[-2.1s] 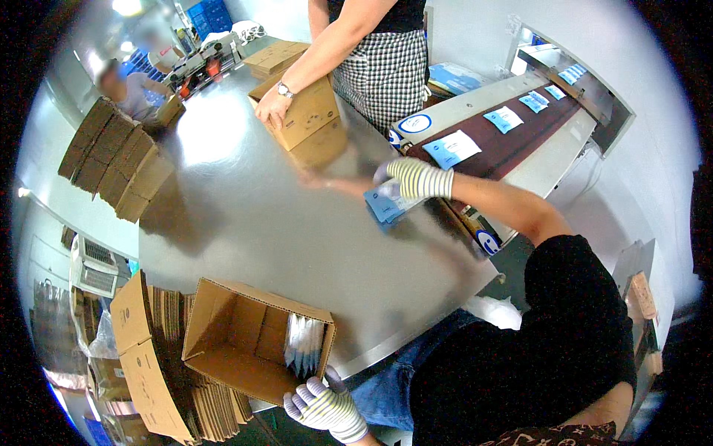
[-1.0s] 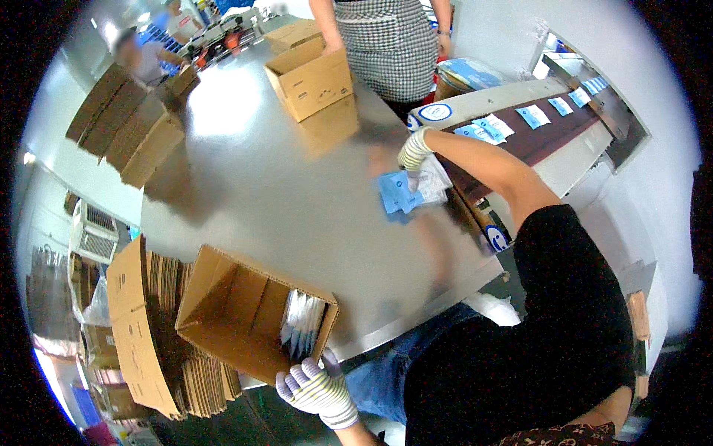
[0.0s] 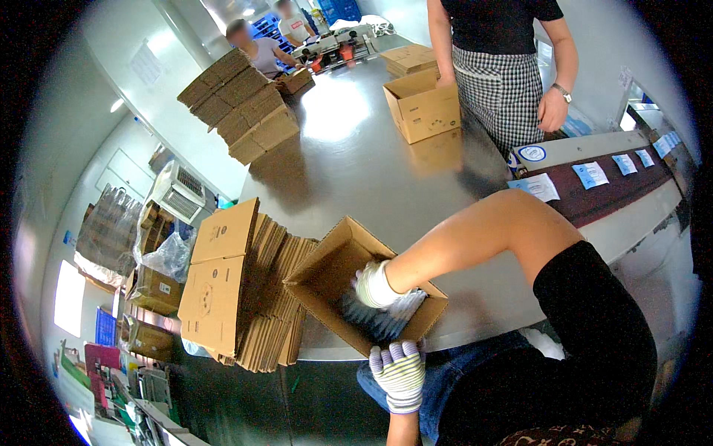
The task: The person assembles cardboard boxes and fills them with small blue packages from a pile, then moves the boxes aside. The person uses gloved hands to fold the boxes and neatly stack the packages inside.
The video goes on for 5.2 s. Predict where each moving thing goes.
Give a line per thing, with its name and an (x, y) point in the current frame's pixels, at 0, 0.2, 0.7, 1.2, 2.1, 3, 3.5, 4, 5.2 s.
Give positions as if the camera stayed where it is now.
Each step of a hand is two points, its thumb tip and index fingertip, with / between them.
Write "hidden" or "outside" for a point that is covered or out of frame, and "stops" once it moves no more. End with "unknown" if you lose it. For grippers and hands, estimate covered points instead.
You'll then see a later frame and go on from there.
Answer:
brown cardboard box: (362, 288) (360, 292) (361, 277) (405, 250) (407, 246) (354, 275) (345, 289) (355, 261) (313, 52)
bunch of blue packages: (370, 312) (367, 297) (367, 297) (367, 297) (367, 297) (367, 297) (367, 297) (386, 275) hidden
bunch of blue packages: hidden (501, 206) (501, 206) (501, 206) (501, 215) (428, 252) (344, 281) (382, 249) hidden
left hand: (421, 342)/(407, 350) (422, 344)/(407, 352) (414, 340)/(400, 344) (399, 336)/(392, 346) (397, 336)/(387, 344) (408, 337)/(396, 344) (411, 341)/(401, 342) (384, 335)/(367, 320) (224, 354)/(211, 346)
right hand: (381, 304)/(360, 287) (384, 317)/(350, 297) (474, 193)/(472, 170) (510, 165)/(510, 153) (506, 210)/(497, 201) (446, 263)/(437, 265) (355, 284)/(321, 260) (405, 322)/(396, 309) (406, 282)/(394, 258)

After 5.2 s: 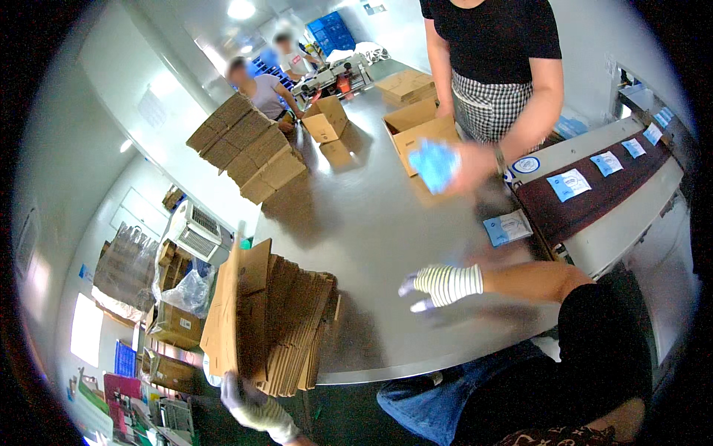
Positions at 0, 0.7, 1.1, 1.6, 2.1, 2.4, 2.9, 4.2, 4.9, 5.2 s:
brown cardboard box: (226, 312) (384, 308) (398, 311) (391, 321) (396, 329) (400, 327) (391, 328) (391, 314) stops
left hand: (247, 381)/(235, 373) (310, 398)/(295, 386) (300, 373)/(290, 371) (348, 362)/(349, 350) (417, 335)/(412, 332) (360, 337)/(362, 331) (399, 343)/(394, 337) (367, 383)/(368, 373) (383, 363)/(381, 369) (384, 365)/(384, 371)
right hand: (413, 309)/(402, 288) (443, 196)/(436, 194) (423, 237)/(419, 231) (421, 272)/(401, 238) (438, 309)/(426, 297) (391, 315)/(400, 300) (383, 319)/(382, 308) (414, 352)/(407, 325) (399, 288)/(399, 289) (399, 288)/(398, 291)

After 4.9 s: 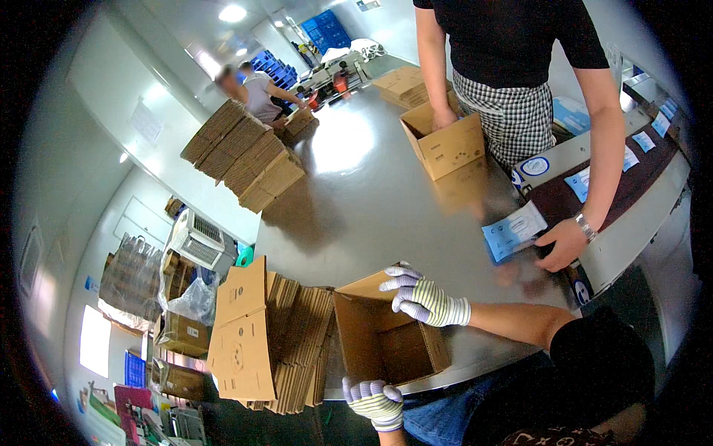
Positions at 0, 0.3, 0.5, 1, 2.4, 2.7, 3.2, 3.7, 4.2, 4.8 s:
brown cardboard box: (389, 330) (388, 331) (387, 332) (388, 337) (379, 339) (380, 336) (379, 336) (377, 334) (377, 346) (406, 337)
bunch of blue packages: hidden hidden hidden hidden (508, 241) (508, 241) (508, 241) (508, 236) (498, 317) (500, 258)
left hand: (386, 382)/(384, 387) (386, 385)/(387, 389) (387, 385)/(387, 389) (385, 385)/(384, 391) (400, 373)/(392, 386) (391, 374)/(387, 388) (383, 377)/(383, 390) (388, 374)/(384, 388) (397, 385)/(391, 397) (451, 393)/(444, 393)
right hand: (400, 309)/(400, 309) (399, 309)/(399, 311) (397, 310)/(398, 311) (393, 312)/(393, 312) (385, 302)/(375, 283) (436, 337)/(431, 323) (493, 263)/(491, 253) (510, 221)/(497, 211) (515, 324)/(499, 297) (491, 317)/(471, 305)

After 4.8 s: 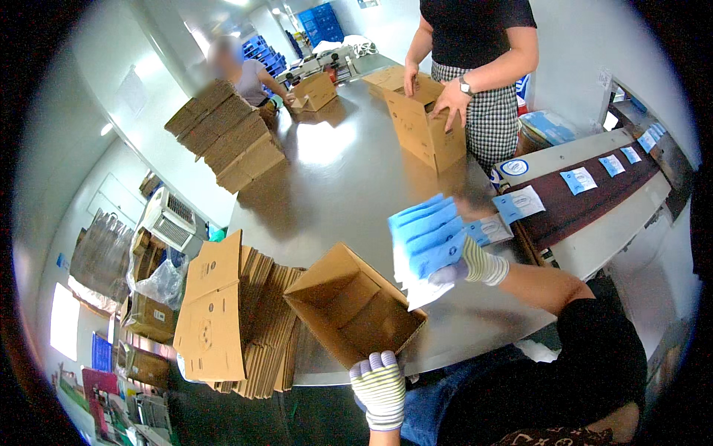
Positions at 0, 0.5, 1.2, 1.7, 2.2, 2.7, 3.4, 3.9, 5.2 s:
brown cardboard box: (354, 309) (389, 304) (461, 293) (485, 285) (541, 265) (543, 261) (493, 309) (496, 296) (524, 266)
bunch of blue packages: (428, 248) (401, 334) (446, 331) (447, 335) (448, 341) stops
bunch of blue packages: (488, 231) (488, 231) (488, 231) (488, 231) (488, 231) (529, 223) (368, 323) (418, 308) (418, 308)
bunch of blue packages: hidden hidden hidden hidden hidden hidden (592, 200) (592, 200) (534, 225)
left hand: (391, 360)/(385, 359) (434, 359)/(429, 359) (477, 361)/(469, 363) (475, 367)/(471, 371) (479, 365)/(467, 380) (479, 366)/(469, 381) (474, 383)/(470, 384) (479, 377)/(468, 383) (473, 365)/(457, 376)
right hand: (422, 295)/(405, 283) (413, 330)/(404, 324) (434, 338)/(425, 328) (422, 350)/(409, 340) (551, 206)/(543, 191) (553, 208)/(536, 198) (424, 320)/(389, 282) (470, 233)/(439, 192) (538, 221)/(533, 206)

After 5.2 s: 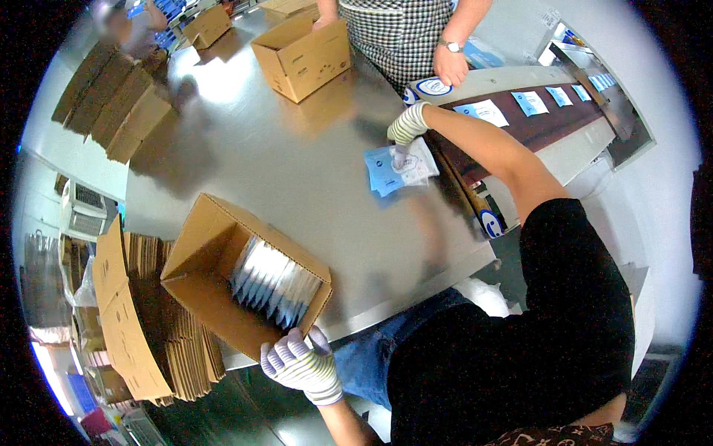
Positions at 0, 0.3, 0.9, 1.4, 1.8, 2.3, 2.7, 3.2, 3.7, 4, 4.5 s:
brown cardboard box: (247, 277) (240, 285) (206, 310) (215, 338) (222, 312) (150, 35) stops
brown cardboard box: (123, 312) (123, 312) (123, 312) (123, 312) (123, 312) (123, 312) (147, 328) (290, 296) (299, 302) (283, 304) (269, 300)
bunch of blue packages: (292, 295) (292, 295) (292, 295) (292, 295) (309, 298) hidden hidden hidden hidden hidden hidden
bunch of blue packages: (258, 274) (258, 274) (258, 274) (258, 274) (287, 271) hidden hidden hidden hidden hidden hidden
bunch of blue packages: (399, 168) (384, 250) (300, 257) (222, 306) (260, 250) hidden hidden hidden hidden hidden hidden
left hand: (310, 323)/(297, 332) (312, 322)/(299, 329) (329, 323)/(314, 333) (319, 334)/(307, 342) (316, 346)/(295, 341) (189, 380)/(157, 386) (220, 412)/(193, 401) (223, 426)/(200, 412) (215, 421)/(193, 414) (241, 413)/(219, 396) (293, 322)/(294, 303)
right hand: (406, 163)/(405, 146) (405, 256)/(388, 223) (331, 253)/(301, 256) (270, 293)/(232, 268) (335, 322)/(318, 314) (271, 275)/(235, 245) (306, 227)/(291, 174) (372, 198)/(355, 171) (356, 214)/(359, 193) (341, 233)/(326, 188) (310, 256)/(265, 205)

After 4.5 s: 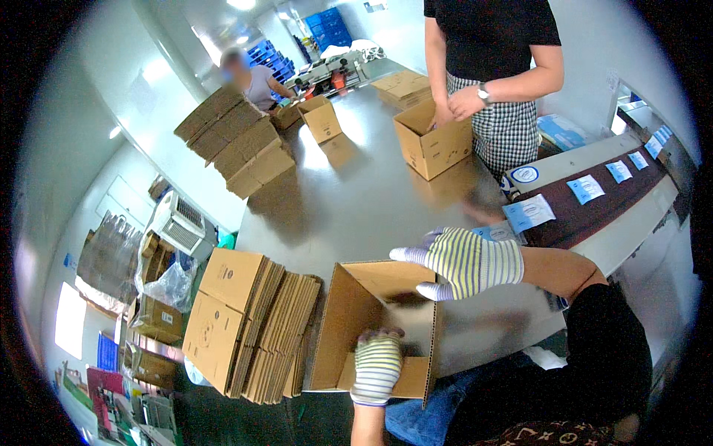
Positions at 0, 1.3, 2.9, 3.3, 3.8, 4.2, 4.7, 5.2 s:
brown cardboard box: (373, 329) (387, 319) (386, 333) (387, 335) (382, 323) stops
left hand: (390, 346)/(395, 332) (404, 333)/(393, 324) (406, 367)/(399, 357) (349, 391)/(331, 375) (395, 374)/(386, 377) stops
right hand: (423, 287)/(400, 249) (381, 301)/(384, 283) (402, 368)/(389, 339) (415, 361)/(420, 340) (402, 303)/(398, 298) stops

